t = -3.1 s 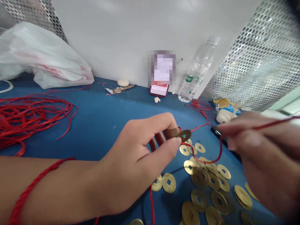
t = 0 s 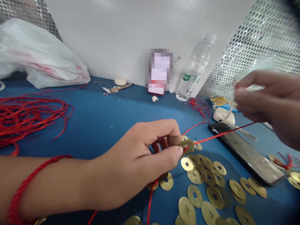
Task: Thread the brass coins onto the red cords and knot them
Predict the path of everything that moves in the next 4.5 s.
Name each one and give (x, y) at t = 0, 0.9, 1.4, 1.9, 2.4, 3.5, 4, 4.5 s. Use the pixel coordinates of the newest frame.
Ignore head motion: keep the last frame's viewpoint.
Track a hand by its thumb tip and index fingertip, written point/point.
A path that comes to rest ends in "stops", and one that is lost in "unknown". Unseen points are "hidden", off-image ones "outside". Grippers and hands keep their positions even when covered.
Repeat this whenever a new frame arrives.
brass coins strung on red cord: (178, 152) (183, 160) (189, 171) (186, 162) stops
left hand: (181, 147)/(172, 162) (183, 160)/(180, 173) (185, 172)/(177, 182) (179, 163)/(176, 175) (179, 160)/(175, 172) stops

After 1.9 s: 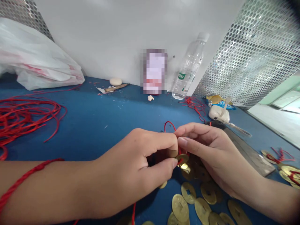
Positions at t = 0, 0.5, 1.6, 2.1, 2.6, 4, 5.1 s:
brass coins strung on red cord: (177, 160) (177, 159) (177, 159) (178, 159) (178, 159) (176, 157) (169, 154)
left hand: (171, 161)/(167, 173) (171, 158)/(166, 170) (171, 158)/(168, 171) (172, 158)/(170, 171) (171, 158)/(168, 171) (172, 154)/(165, 165) (174, 153)/(166, 163)
right hand: (177, 140)/(173, 139) (177, 137)/(174, 138) (176, 136)/(172, 139) (174, 136)/(172, 142) (173, 138)/(171, 145) (177, 143)/(177, 141) (173, 153)/(178, 153)

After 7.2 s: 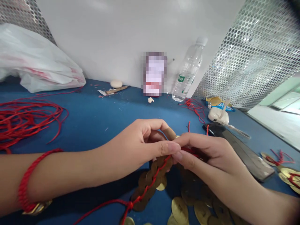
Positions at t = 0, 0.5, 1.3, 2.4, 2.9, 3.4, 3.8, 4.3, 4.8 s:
brass coins strung on red cord: (155, 176) (150, 167) (148, 170) (152, 181) (152, 167) (150, 170) (149, 175) stops
left hand: (187, 147)/(176, 147) (176, 147)/(174, 145) (171, 145)/(171, 144) (184, 162)/(179, 130) (178, 147)/(170, 123) (176, 148)/(169, 126) (175, 147)/(172, 132) (171, 149)/(171, 131) (171, 149)/(169, 132)
right hand: (171, 155)/(167, 159) (178, 141)/(176, 147) (185, 141)/(182, 145) (173, 139)/(179, 146) (176, 141)/(166, 145) (172, 143)/(171, 148) (172, 144)/(175, 155) (173, 146)/(173, 159) (172, 147)/(176, 162)

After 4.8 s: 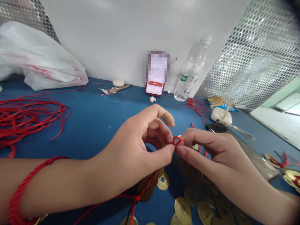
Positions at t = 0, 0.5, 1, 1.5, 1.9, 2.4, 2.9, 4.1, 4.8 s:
brass coins strung on red cord: (153, 176) (157, 166) (163, 162) (159, 154) (161, 149) (146, 129) (150, 144) (159, 153) (147, 159)
left hand: (176, 149)/(173, 131) (178, 142)/(169, 123) (183, 138)/(172, 119) (175, 124)/(175, 117) (176, 120)/(174, 115) (159, 108)/(153, 105) (168, 125)/(163, 117) (175, 153)/(180, 125) (175, 144)/(172, 112)
right hand: (176, 146)/(180, 161) (187, 130)/(186, 134) (182, 142)/(183, 152) (184, 188)/(181, 189) (182, 177)/(169, 181) (203, 148)/(192, 142) (180, 140)/(186, 166) (170, 148)/(180, 155) (209, 107)/(212, 113)

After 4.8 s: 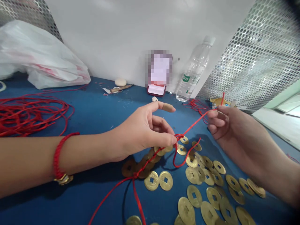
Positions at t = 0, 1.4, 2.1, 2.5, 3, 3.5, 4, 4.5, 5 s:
brass coins strung on red cord: (151, 159) (153, 158) (152, 158) (154, 164) (151, 164) (149, 163) (154, 157) (159, 149) (158, 138)
left hand: (180, 143)/(176, 112) (182, 143)/(178, 117) (178, 140)/(177, 120) (184, 145)/(180, 140) (188, 146)/(184, 140) (183, 146)/(185, 153) (190, 148)/(181, 156) (188, 143)/(180, 155) (183, 133)/(179, 147)
right hand: (213, 107)/(216, 114) (182, 151)/(168, 134) (182, 138)/(176, 142) (180, 140)/(180, 158) (186, 136)/(197, 160) (198, 129)/(208, 152) (196, 128)/(205, 152) (207, 122)/(216, 146) (214, 119)/(220, 144)

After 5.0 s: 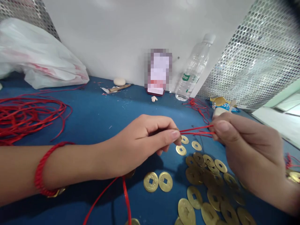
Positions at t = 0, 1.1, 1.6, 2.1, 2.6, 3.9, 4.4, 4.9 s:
brass coins strung on red cord: (157, 139) (174, 129) (193, 117) (178, 123) (180, 121) (190, 129) (187, 129) (185, 124)
left hand: (182, 133)/(179, 148) (181, 134)/(181, 134) (178, 122)/(171, 141) (178, 116)/(177, 133) (188, 132)/(185, 124) (198, 159)/(201, 147) (193, 146)/(191, 140) (184, 132)/(182, 139)
right hand: (214, 119)/(220, 144) (197, 123)/(197, 139) (222, 106)/(224, 120) (183, 132)/(178, 148) (193, 120)/(195, 146) (179, 137)/(189, 161) (181, 142)/(200, 163) (177, 146)/(183, 158)

